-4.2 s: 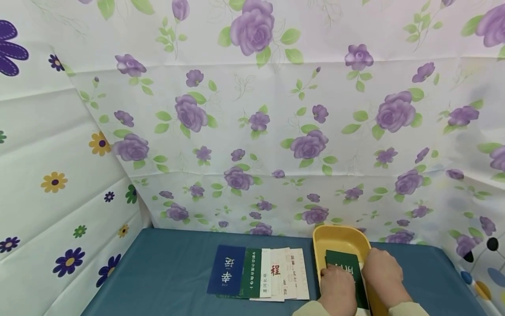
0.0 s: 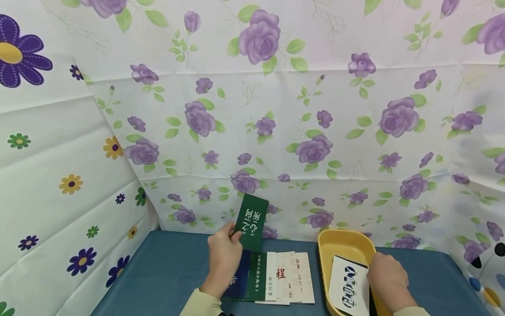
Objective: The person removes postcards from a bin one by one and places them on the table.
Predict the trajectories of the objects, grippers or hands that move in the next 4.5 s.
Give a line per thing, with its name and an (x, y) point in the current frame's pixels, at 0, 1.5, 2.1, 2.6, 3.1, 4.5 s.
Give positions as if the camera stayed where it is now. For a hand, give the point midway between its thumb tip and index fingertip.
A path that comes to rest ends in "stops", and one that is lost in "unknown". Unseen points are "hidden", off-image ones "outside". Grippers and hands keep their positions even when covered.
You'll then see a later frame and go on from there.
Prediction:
dark green postcard with large white characters (心之所向): (251, 222) (223, 266) (225, 270) stops
left hand: (237, 226) (209, 266) (211, 274) (208, 277) (209, 275) (323, 242)

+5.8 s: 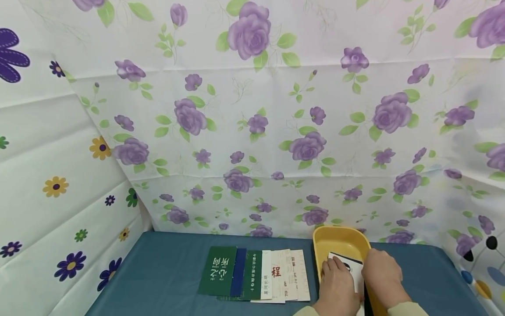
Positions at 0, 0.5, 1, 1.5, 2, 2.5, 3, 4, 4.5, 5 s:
white postcard with characters in blue circles: (351, 275) (352, 275) (353, 276) (352, 274) (352, 273) (348, 272) (341, 262) (296, 234) (257, 232) (216, 244)
left hand: (344, 273) (343, 281) (339, 279) (334, 266) (335, 271) (333, 273) (327, 258) (281, 232) (244, 229) (204, 242)

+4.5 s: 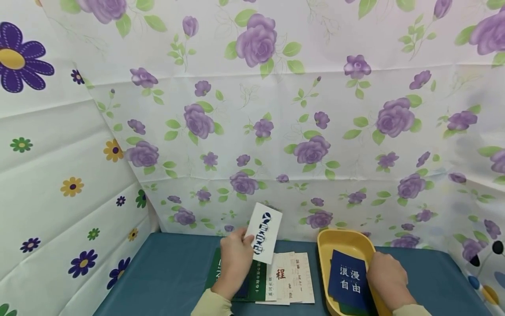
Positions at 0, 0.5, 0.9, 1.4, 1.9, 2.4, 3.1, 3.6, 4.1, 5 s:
white postcard with characters in blue circles: (263, 233) (222, 244) (215, 260) (214, 266) (214, 269) stops
left hand: (250, 230) (210, 242) (203, 257) (200, 265) (200, 270) (201, 266) (255, 226) (296, 226) (326, 238) (347, 269)

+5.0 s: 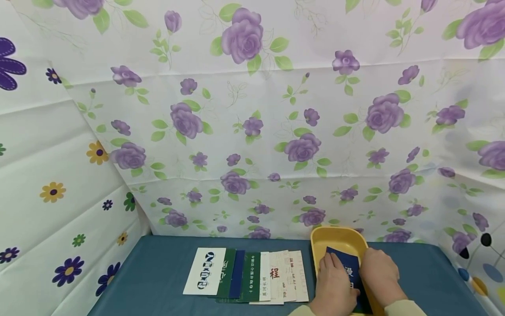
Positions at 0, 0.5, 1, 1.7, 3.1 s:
left hand: (340, 266) (341, 274) (338, 280) (332, 266) (328, 268)

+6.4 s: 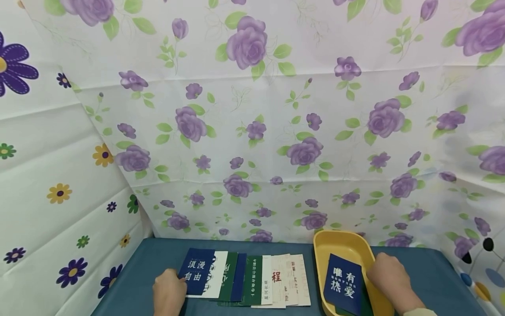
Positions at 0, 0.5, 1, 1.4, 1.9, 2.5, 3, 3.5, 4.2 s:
navy postcard with bold white characters (唯有热爱): (343, 283) (343, 283) (343, 283) (343, 283) (343, 283) (343, 283) (343, 283) (349, 271) (351, 271)
left hand: (180, 277) (179, 278) (187, 247) (233, 228) (293, 233) (339, 262) (341, 274) (341, 280) (340, 280)

